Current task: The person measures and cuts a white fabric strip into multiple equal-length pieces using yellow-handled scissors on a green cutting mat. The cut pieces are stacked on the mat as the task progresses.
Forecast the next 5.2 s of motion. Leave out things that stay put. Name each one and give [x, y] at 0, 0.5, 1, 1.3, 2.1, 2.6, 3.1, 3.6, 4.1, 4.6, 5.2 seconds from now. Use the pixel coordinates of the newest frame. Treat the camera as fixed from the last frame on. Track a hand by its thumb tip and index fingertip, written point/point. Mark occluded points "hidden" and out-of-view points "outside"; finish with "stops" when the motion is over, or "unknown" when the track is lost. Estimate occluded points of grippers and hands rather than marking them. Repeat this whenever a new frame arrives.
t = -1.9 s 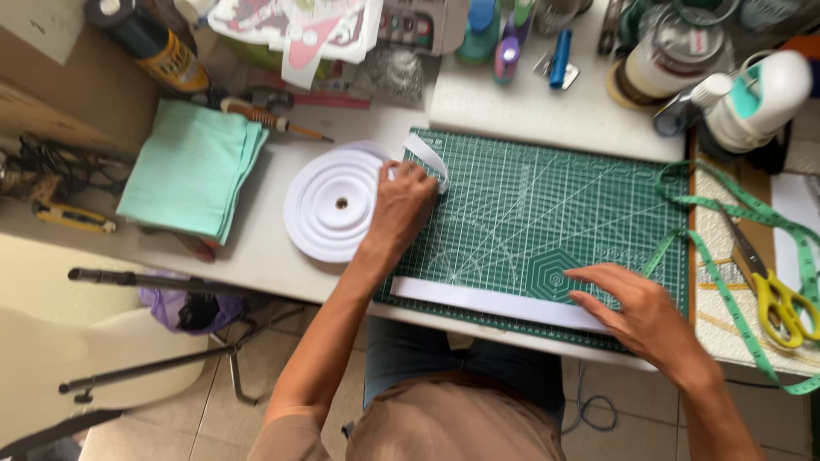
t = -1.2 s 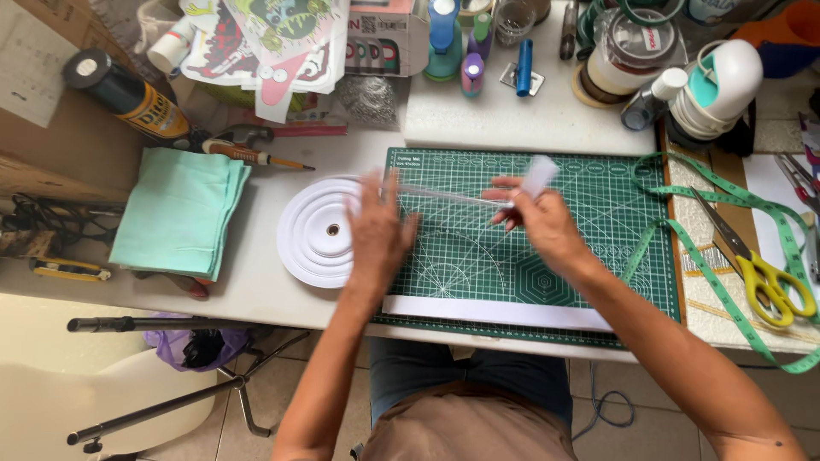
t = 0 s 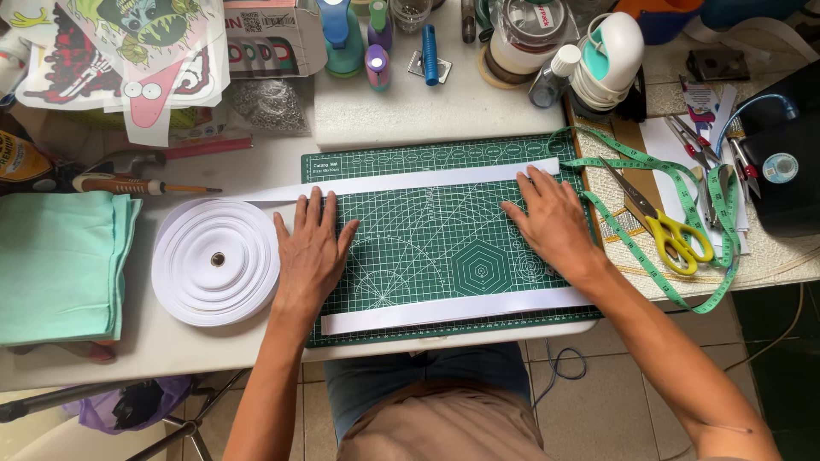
yellow-handled scissors: [659, 224] [659, 224] [659, 224] [659, 224] [659, 224] [659, 224] [659, 224] [659, 224] [659, 224] [659, 224] [676, 221]
left hand: [355, 223]/[329, 193] [342, 201]/[313, 180] [349, 199]/[323, 173] [353, 196]/[325, 165] [352, 185]/[329, 163] [352, 185]/[328, 163] [314, 153]/[309, 146] [308, 151]/[311, 146] [324, 161]/[318, 162] [396, 252]/[392, 253] [409, 226]/[410, 230]
right hand: [504, 207]/[522, 173] [496, 193]/[516, 160] [494, 190]/[510, 156] [497, 191]/[513, 155] [499, 188]/[516, 152] [498, 188]/[515, 151] [498, 187]/[515, 150] [496, 185]/[514, 149] [494, 185]/[512, 148] [630, 236]/[625, 218] [689, 246]/[700, 224]

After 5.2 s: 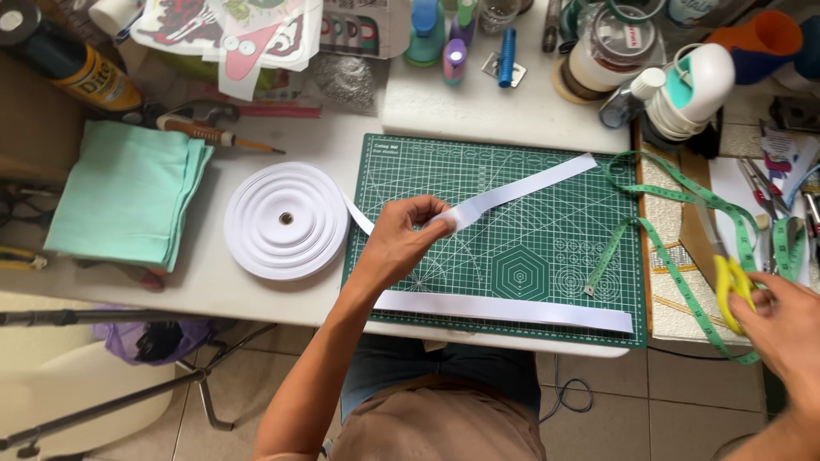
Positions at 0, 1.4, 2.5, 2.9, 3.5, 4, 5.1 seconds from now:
yellow-handled scissors: [725, 269] [487, 299] [545, 285] [716, 266] [709, 266] stops
cut white fabric strip: hidden hidden [496, 205] [502, 201] [489, 227] [481, 266] [480, 316]
left hand: [455, 220]/[454, 225] [461, 243]/[453, 224] [417, 205]/[409, 189] [425, 226]/[420, 201] [446, 239]/[444, 237] [382, 255]/[387, 244] [345, 283]/[344, 270]
right hand: [733, 298]/[749, 278] [481, 336]/[471, 309] [536, 311]/[542, 287] [714, 293]/[736, 287] [569, 263]/[574, 233] [574, 284]/[583, 278] [623, 347]/[638, 316]

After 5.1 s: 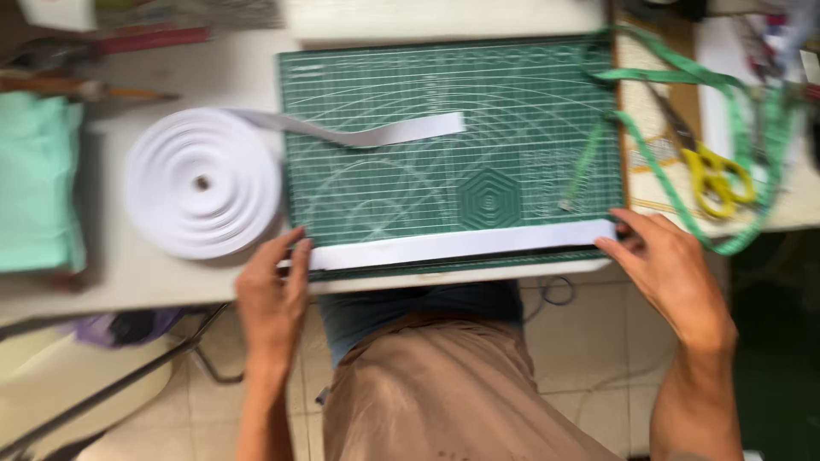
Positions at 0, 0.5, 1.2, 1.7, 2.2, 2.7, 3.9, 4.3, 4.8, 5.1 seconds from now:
roll of white fabric tape: [201, 184] [201, 184] [201, 184] [201, 184] [201, 184] [212, 183] [169, 191] stops
cut white fabric strip: [459, 245] [476, 238] [466, 239] [463, 243] [464, 244] [472, 242] stops
left hand: [306, 239]/[303, 225] [345, 256]/[324, 238] [348, 257]/[319, 232] [382, 271]/[379, 231] [390, 256]/[373, 216] [333, 162]/[321, 161] [378, 148]/[346, 107] [375, 121]/[344, 77] [395, 123]/[366, 78] [394, 123]/[365, 79]
right hand: [605, 246]/[617, 214] [603, 224]/[618, 209] [600, 221]/[610, 205] [545, 246]/[540, 214] [537, 235]/[536, 189] [440, 119]/[455, 114] [495, 130]/[517, 89] [495, 115]/[518, 69] [515, 108]/[546, 63] [512, 108]/[540, 67]

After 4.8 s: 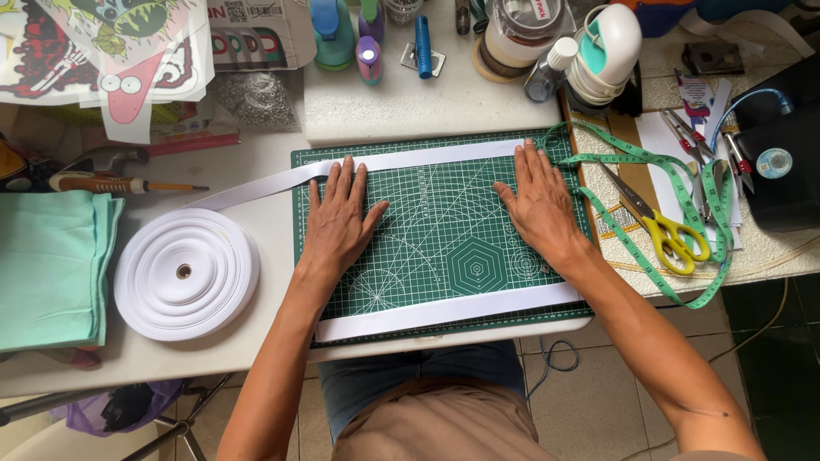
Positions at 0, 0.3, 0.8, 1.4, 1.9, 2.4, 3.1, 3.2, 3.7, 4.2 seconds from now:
left hand: [388, 201]/[362, 164] [387, 201]/[362, 164] [388, 197]/[366, 159] [345, 186]/[313, 156] [305, 164]/[289, 157] [304, 162]/[293, 156] [305, 156]/[296, 150] [303, 155]/[292, 151] [343, 221]/[343, 218] [396, 237]/[399, 232]
right hand: [496, 185]/[520, 147] [492, 185]/[515, 150] [496, 182]/[521, 147] [500, 178]/[523, 145] [500, 179]/[522, 147] [500, 180]/[522, 149] [496, 179]/[518, 147] [493, 179]/[516, 146] [605, 210]/[599, 192] [676, 247]/[686, 218]

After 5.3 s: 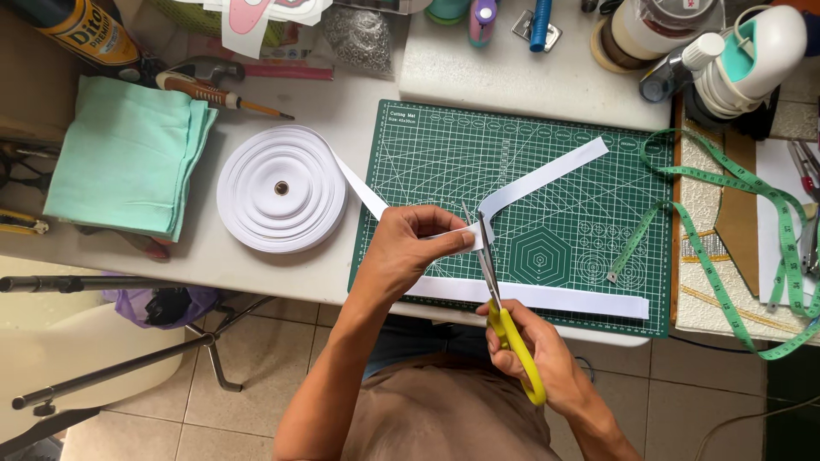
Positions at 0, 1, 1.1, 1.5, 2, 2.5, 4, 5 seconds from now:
yellow-handled scissors: [500, 311] [501, 306] [501, 307] [502, 307] [606, 272] [756, 271] stops
roll of white fabric tape: [281, 188] [281, 188] [281, 188] [281, 188] [281, 188] [281, 188] [281, 188] [302, 191]
left hand: [469, 235]/[469, 233] [472, 240]/[471, 238] [471, 239]/[470, 237] [468, 236]/[469, 234] [435, 207]/[437, 203] [418, 176]/[419, 174] [490, 216]/[490, 214] [411, 129]/[402, 127]
right hand: [494, 359]/[480, 317] [481, 343]/[482, 313] [481, 345]/[483, 315] [484, 345]/[487, 318] [581, 295]/[602, 299] [770, 301]/[780, 287] [491, 224]/[485, 218] [595, 167]/[624, 140]

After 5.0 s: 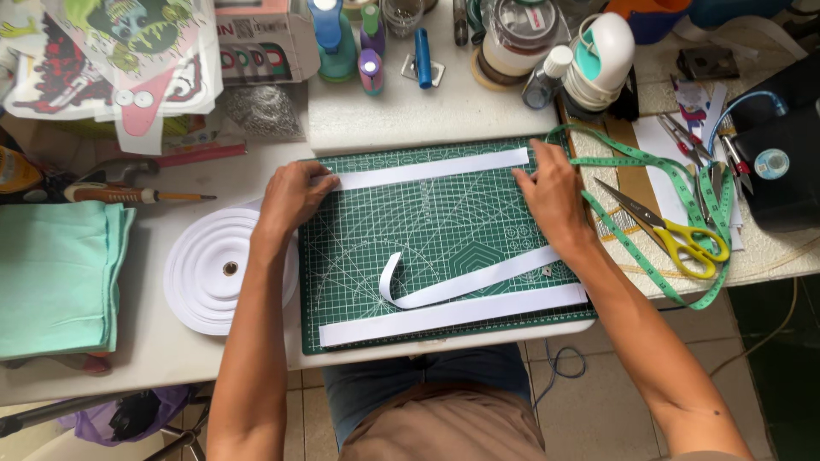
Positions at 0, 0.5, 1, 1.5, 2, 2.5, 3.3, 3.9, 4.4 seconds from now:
yellow-handled scissors: [666, 229] [666, 229] [666, 229] [666, 229] [666, 229] [666, 229] [670, 235] [465, 315] [449, 294]
left hand: [339, 177]/[331, 177] [328, 174]/[318, 169] [313, 167]/[305, 165] [311, 163]/[302, 160] [314, 161]/[299, 157] [309, 186]/[306, 191] [413, 221]/[417, 217] [407, 217]/[409, 207] [409, 230]/[406, 215]
right hand: [515, 172]/[532, 143] [494, 188]/[513, 155] [499, 185]/[516, 154] [498, 183]/[516, 156] [498, 183]/[515, 157] [519, 190]/[525, 162] [685, 262]/[694, 234] [479, 351]/[446, 320] [446, 335]/[434, 296]

